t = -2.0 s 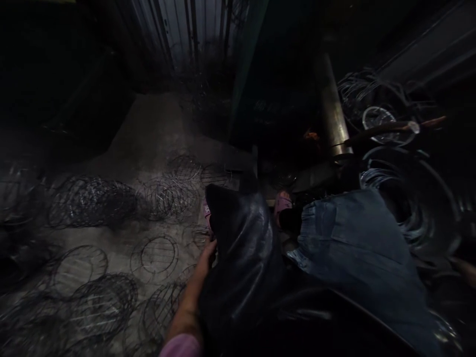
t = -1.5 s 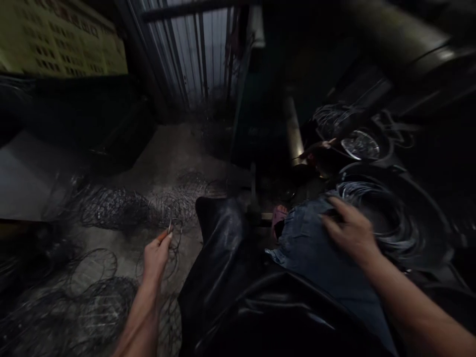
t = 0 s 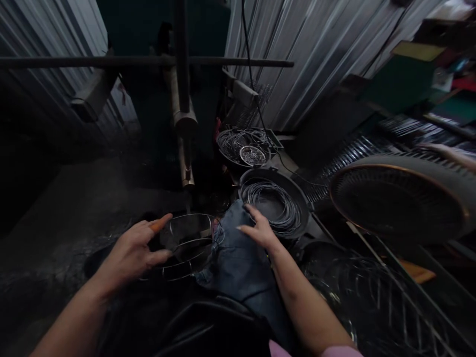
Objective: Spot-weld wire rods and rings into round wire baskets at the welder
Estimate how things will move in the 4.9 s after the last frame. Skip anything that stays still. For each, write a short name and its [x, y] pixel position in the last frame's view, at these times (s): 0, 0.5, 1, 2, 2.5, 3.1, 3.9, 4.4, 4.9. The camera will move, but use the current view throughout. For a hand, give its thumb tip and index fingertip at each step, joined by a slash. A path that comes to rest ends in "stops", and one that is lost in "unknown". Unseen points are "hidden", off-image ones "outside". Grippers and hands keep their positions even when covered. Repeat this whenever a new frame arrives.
round wire basket: [182, 247] [183, 252] [184, 248] [193, 237] stops
thin wire ring: hidden hidden hidden hidden [272, 205] [272, 205] [290, 212] [341, 231] [283, 222]
left hand: [171, 246]/[170, 213] [174, 246]/[178, 216] [215, 235]/[211, 210] [282, 256]/[276, 237] [280, 252]/[272, 236] [276, 248]/[269, 232] [262, 199]/[260, 193] [283, 210]/[279, 201] [247, 217]/[243, 205]
right hand: [240, 226]/[244, 206] [272, 221]/[266, 216] [308, 222]/[304, 218] [310, 223]/[312, 222] [300, 221]/[308, 214] [306, 218]/[306, 213] [319, 217]/[319, 216] [405, 227]/[405, 227] [313, 211]/[317, 197]

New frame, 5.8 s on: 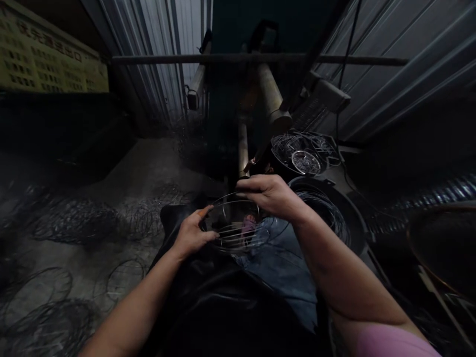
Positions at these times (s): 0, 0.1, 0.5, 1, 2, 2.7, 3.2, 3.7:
round wire basket: [234, 224] [232, 218] [242, 196] [247, 186] [246, 174] [246, 172] [242, 176] [254, 178]
thin wire ring: [247, 218] [239, 208] [244, 182] [249, 175] [246, 165] [247, 163] [244, 170] hidden
left hand: [216, 231]/[212, 204] [216, 224]/[212, 196] [224, 198]/[231, 181] [232, 190]/[240, 179] [231, 179]/[237, 168] [232, 176]/[237, 164] [237, 194]/[240, 181] [251, 197]/[254, 182]
right hand: [241, 193]/[236, 191] [243, 190]/[238, 189] [260, 185]/[261, 185] [266, 180]/[263, 180] [265, 167]/[266, 170] [265, 163]/[266, 167] [274, 175]/[274, 173] [281, 187]/[283, 188]

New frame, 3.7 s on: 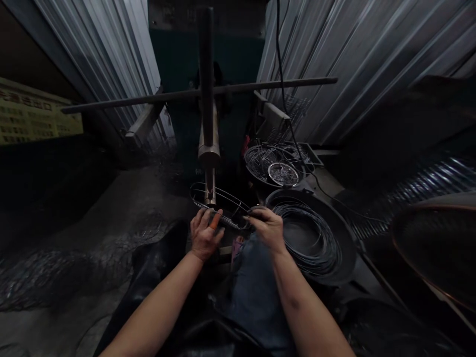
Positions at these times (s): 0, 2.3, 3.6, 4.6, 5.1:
round wire basket: [222, 206] [212, 209] [207, 209] [210, 206] [212, 207]
left hand: [221, 227]/[220, 211] [215, 224]/[203, 207] [204, 213]/[200, 210] [206, 209]/[204, 208] [208, 210]/[208, 212]
right hand: [245, 215]/[247, 215] [235, 227]/[232, 226] [232, 215]/[225, 216] [225, 205]/[219, 206] [225, 204]/[219, 205]

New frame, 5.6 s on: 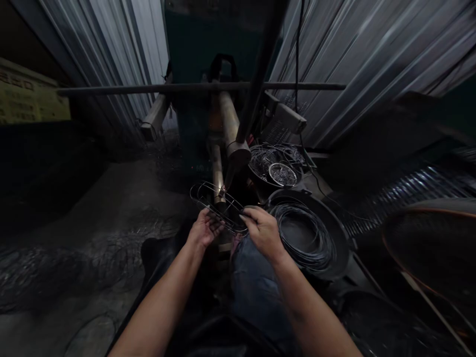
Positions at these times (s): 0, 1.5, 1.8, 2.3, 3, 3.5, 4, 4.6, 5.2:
left hand: [208, 208]/[214, 214] [228, 223]/[218, 205] [225, 218]/[214, 200] [225, 218]/[215, 199] [217, 212]/[205, 198] [218, 207]/[208, 196] [221, 210]/[215, 201] [222, 212]/[217, 202] [213, 213]/[209, 209]
right hand: [245, 215]/[240, 217] [248, 216]/[242, 218] [239, 206]/[233, 208] [246, 220]/[245, 217] [236, 212]/[234, 216] [234, 202]/[231, 206] [237, 207]/[235, 207] [242, 214]/[240, 213] [243, 214]/[241, 209]

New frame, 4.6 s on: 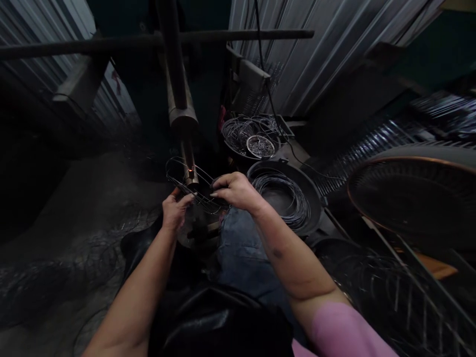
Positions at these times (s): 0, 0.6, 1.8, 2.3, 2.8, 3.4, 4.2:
round wire basket: [196, 186] [188, 193] [187, 188] [192, 190] [188, 190] [196, 193] [197, 193]
left hand: [194, 195]/[189, 186] [184, 198]/[182, 195] [177, 190]/[178, 190] [180, 190]/[182, 194] [177, 190]/[178, 192] [187, 190]/[188, 196] [184, 191]/[184, 196]
right hand: [212, 194]/[210, 193] [210, 193]/[209, 188] [174, 164]/[179, 153] [179, 164]/[181, 154] [182, 166]/[181, 155] [183, 159]/[190, 153] [216, 224]/[217, 209]

